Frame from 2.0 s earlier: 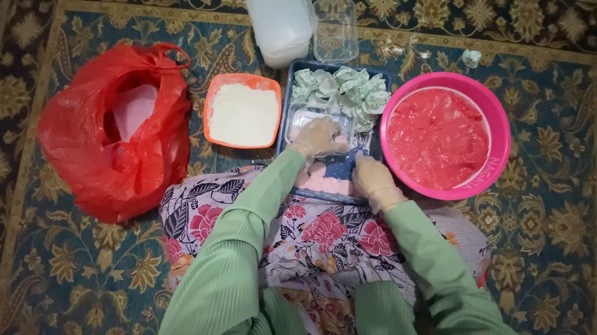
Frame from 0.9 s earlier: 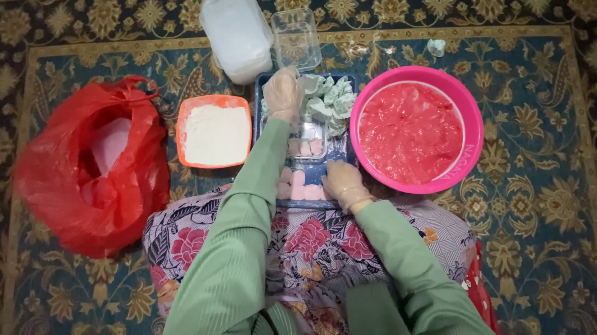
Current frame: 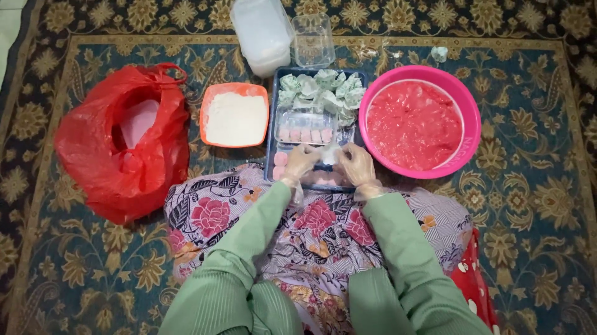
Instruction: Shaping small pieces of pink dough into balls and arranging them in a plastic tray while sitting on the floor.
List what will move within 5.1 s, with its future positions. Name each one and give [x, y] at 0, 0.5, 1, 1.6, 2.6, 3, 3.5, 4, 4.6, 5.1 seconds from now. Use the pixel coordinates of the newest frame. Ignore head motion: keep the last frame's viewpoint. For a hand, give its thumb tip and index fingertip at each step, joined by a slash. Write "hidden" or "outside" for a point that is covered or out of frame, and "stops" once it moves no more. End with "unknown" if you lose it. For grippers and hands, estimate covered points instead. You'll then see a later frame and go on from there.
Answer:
pale green paper liner: [328, 154] [315, 158] [310, 159] [309, 159] [312, 165] [306, 161] hidden hidden hidden hidden
pink dough ball: hidden hidden hidden [315, 155] [313, 161] [309, 158] hidden hidden [288, 122] [288, 122]
left hand: [323, 157]/[318, 153] [313, 160]/[314, 149] [297, 152]/[302, 149] [297, 142]/[313, 147] [307, 133]/[324, 148] [292, 135]/[310, 138] [282, 138]/[295, 148] [279, 137]/[288, 145] [278, 134]/[289, 147] [300, 89]/[298, 88]
right hand: [335, 152]/[339, 153] [334, 162]/[339, 157] [323, 166]/[327, 155] [310, 155]/[313, 148] [311, 174]/[310, 152] [302, 162]/[306, 151] [290, 119]/[291, 117] [285, 125]/[281, 124] [297, 130]/[289, 116] [336, 151]/[336, 134]

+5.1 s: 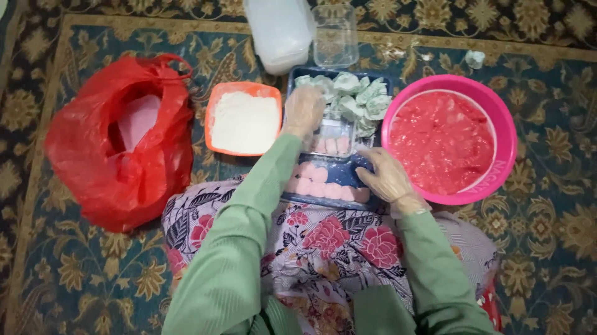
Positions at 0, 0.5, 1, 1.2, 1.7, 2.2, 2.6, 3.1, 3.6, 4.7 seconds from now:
pale green paper liner: hidden hidden [315, 92] [312, 109] [316, 155] [330, 165] [339, 174] [339, 178] [340, 178] hidden
pink dough ball: hidden hidden hidden hidden hidden [362, 177] [352, 176] [345, 176] [345, 176] hidden
left hand: [320, 96]/[318, 94] [317, 81]/[317, 85] [309, 90]/[307, 91] [312, 113]/[308, 106] [320, 154]/[313, 148] [327, 158]/[327, 153] [355, 171]/[352, 158] [343, 160]/[347, 168] [335, 165]/[351, 163] [304, 152]/[305, 153]
right hand: [358, 171]/[358, 151] [341, 180]/[337, 165] [314, 186]/[316, 167] [318, 180]/[320, 169] [327, 180]/[327, 174] [355, 176]/[357, 167] [344, 176]/[347, 167] [341, 184]/[348, 168] [336, 184]/[342, 162] [321, 126]/[314, 123]

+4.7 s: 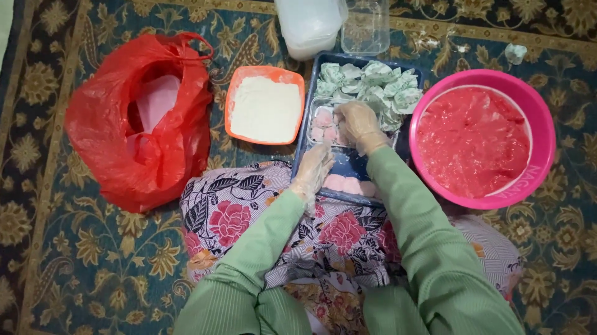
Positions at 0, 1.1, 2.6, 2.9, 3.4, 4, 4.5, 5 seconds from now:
pale green paper liner: hidden hidden [336, 117] [353, 136] [353, 140] [331, 137] [325, 137] [326, 143]
left hand: [323, 143]/[323, 143] [342, 75]/[335, 74] [338, 130]/[334, 129] [348, 149]/[344, 148] [361, 144]/[351, 133] [331, 135]/[330, 127] [332, 138]/[327, 128] [322, 136]/[321, 131]
right hand: [341, 117]/[334, 113] [374, 163]/[372, 145] [332, 151]/[332, 145] [364, 140]/[366, 134] [359, 143]/[361, 140] [342, 150]/[342, 151] [321, 167]/[324, 161] [327, 165]/[329, 160]

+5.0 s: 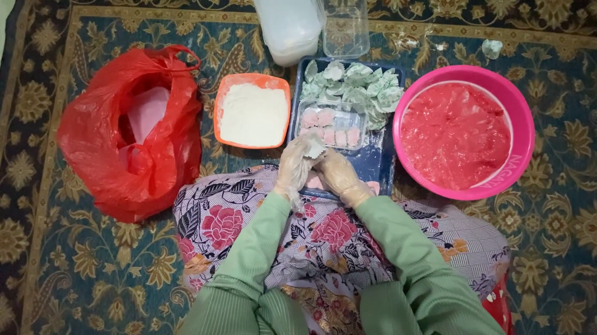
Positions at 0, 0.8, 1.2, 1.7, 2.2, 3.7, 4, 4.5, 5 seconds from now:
pale green paper liner: [314, 147] [335, 154] [338, 156] [344, 156] hidden hidden hidden hidden hidden
pink dough ball: hidden hidden [346, 155] [349, 153] hidden [341, 124] stops
left hand: [310, 140]/[309, 136] [330, 139]/[344, 141] [330, 138]/[345, 141] [335, 118]/[355, 136] [337, 117]/[334, 113] [333, 76]/[325, 75] [331, 66]/[326, 68] [327, 70]/[329, 73] [341, 110]/[336, 112]
right hand: [317, 169]/[320, 164] [347, 159]/[344, 148] [341, 161]/[345, 146] [341, 164]/[346, 137] [351, 121]/[349, 115] [370, 163]/[367, 145] [370, 165]/[367, 150] [362, 169]/[358, 159] [365, 166]/[362, 154]

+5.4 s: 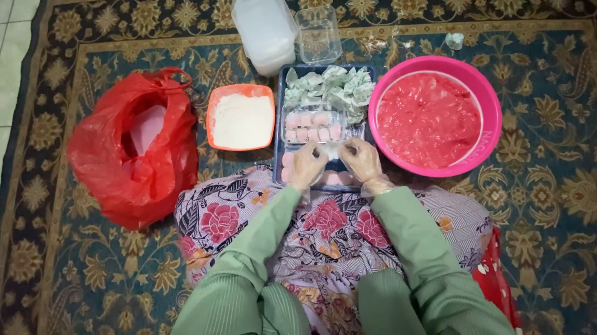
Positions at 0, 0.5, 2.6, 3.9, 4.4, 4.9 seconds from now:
pale green paper liner: [329, 150] [297, 154] [321, 162] hidden hidden hidden
pink dough ball: hidden hidden [321, 157] [330, 111] [327, 111] hidden
left hand: [327, 153]/[321, 152] [300, 159]/[299, 145] [304, 169]/[307, 157] [330, 135]/[322, 117] [327, 143]/[320, 119] [325, 144]/[320, 112]
right hand: [337, 148]/[340, 145] [325, 172]/[325, 163] [317, 172]/[316, 144] [329, 112]/[332, 109] [328, 113]/[336, 116] [319, 114]/[323, 120]

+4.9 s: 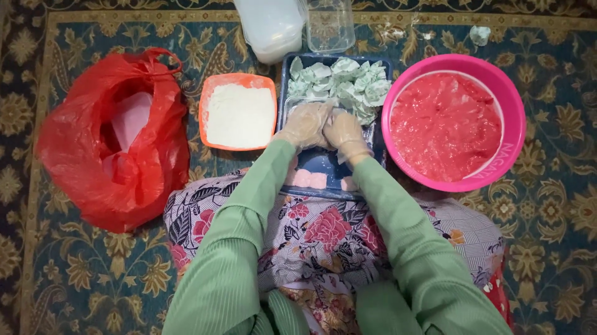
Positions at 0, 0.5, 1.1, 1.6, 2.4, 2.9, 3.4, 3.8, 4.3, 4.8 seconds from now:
pale green paper liner: hidden hidden [356, 112] [348, 142] [325, 156] [324, 158] [319, 157] [325, 160] [332, 167] [332, 167]
pink dough ball: [348, 184] [348, 184] [348, 184] [348, 184] [344, 171] [342, 163] [343, 159] [332, 161] [334, 160] [336, 165]
left hand: [332, 151]/[328, 114] [341, 104]/[344, 88] [348, 122]/[342, 122] [344, 149]/[335, 146] [324, 152]/[325, 142] [317, 147]/[321, 145] [308, 141]/[317, 141] [311, 141]/[332, 142] [318, 139]/[339, 147] [325, 134]/[343, 146]
right hand: [327, 114]/[330, 120] [354, 147]/[354, 138] [364, 132]/[357, 135] [360, 140]/[357, 142] [341, 183]/[349, 176] [336, 169]/[341, 160] [340, 164]/[340, 156] [333, 166]/[331, 156] [326, 178]/[335, 147] [331, 172]/[335, 156]

